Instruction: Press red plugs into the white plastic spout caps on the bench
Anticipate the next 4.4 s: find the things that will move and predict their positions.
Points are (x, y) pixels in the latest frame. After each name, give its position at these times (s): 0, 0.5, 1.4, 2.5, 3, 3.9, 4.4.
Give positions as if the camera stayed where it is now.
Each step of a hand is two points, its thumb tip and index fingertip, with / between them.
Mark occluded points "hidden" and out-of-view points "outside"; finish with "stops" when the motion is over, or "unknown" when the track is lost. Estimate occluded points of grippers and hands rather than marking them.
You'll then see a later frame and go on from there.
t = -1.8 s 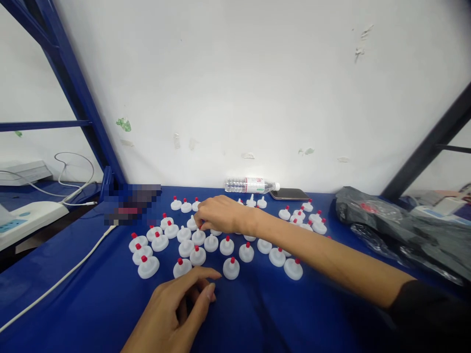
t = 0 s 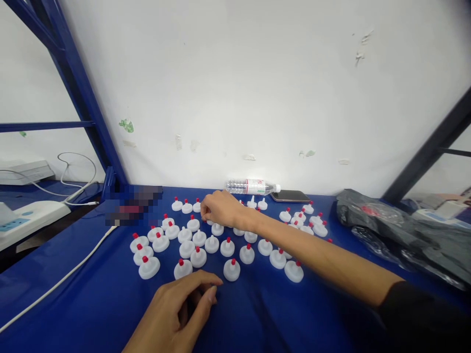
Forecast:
small red plug: (212, 204) (212, 204) (212, 204) (212, 204) (211, 206) (209, 215) (209, 214)
right hand: (200, 221)/(202, 214) (196, 208)/(199, 209) (183, 202)/(190, 205) (216, 205)/(218, 203) (211, 206)/(212, 211) (207, 216)/(209, 220) (208, 217)/(209, 219)

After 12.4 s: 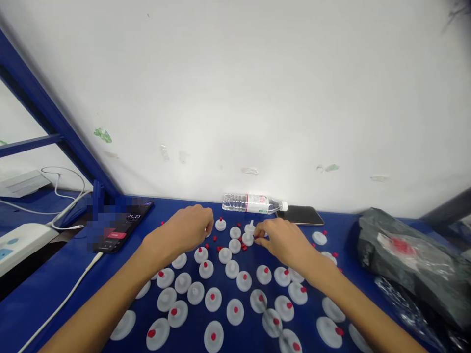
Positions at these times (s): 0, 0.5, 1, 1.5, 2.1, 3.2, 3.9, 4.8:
small red plug: (207, 245) (213, 238) (219, 232) (229, 245) (228, 247) (228, 252) stops
small red plug: (244, 248) (244, 248) (244, 248) (244, 248) (246, 248) (248, 228) (247, 234) (255, 245)
small red plug: hidden hidden hidden hidden hidden (220, 248) (238, 234) (238, 240)
white plastic spout cap: (248, 239) (248, 239) (248, 239) (248, 239) (248, 239) (248, 239) (248, 240) (254, 249)
left hand: (211, 233)/(205, 230) (212, 243)/(209, 236) (211, 230)/(214, 233) (219, 245)/(227, 253) (217, 249)/(224, 256) (217, 248)/(217, 247) (233, 231)/(239, 237) (230, 239)/(236, 246)
right hand: (260, 240)/(257, 240) (264, 229)/(263, 234) (267, 221)/(264, 226) (266, 227)/(262, 225) (254, 248)/(249, 251) (256, 229)/(250, 233) (251, 234)/(248, 237) (259, 234)/(258, 232)

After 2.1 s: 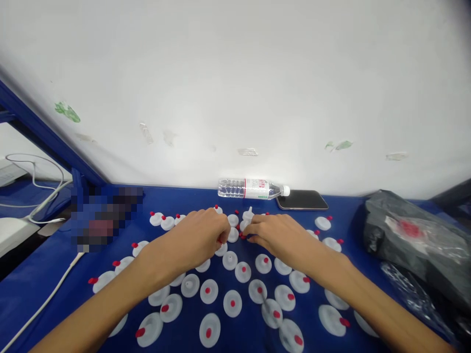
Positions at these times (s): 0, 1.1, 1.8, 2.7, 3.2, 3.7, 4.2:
small red plug: (244, 236) (246, 216) (245, 222) (253, 234) stops
small red plug: hidden (216, 238) (234, 224) (234, 229) stops
white plastic spout cap: (245, 227) (245, 227) (245, 228) (252, 238) stops
left hand: (211, 240)/(219, 248) (212, 238)/(212, 236) (228, 221)/(235, 226) (225, 229)/(232, 236) (210, 232)/(218, 234) (215, 234)/(217, 241) (229, 215)/(235, 219)
right hand: (252, 237)/(247, 240) (254, 218)/(248, 221) (248, 223)/(245, 226) (258, 222)/(257, 220) (258, 222)/(257, 227) (258, 225)/(259, 229) (262, 211)/(257, 215)

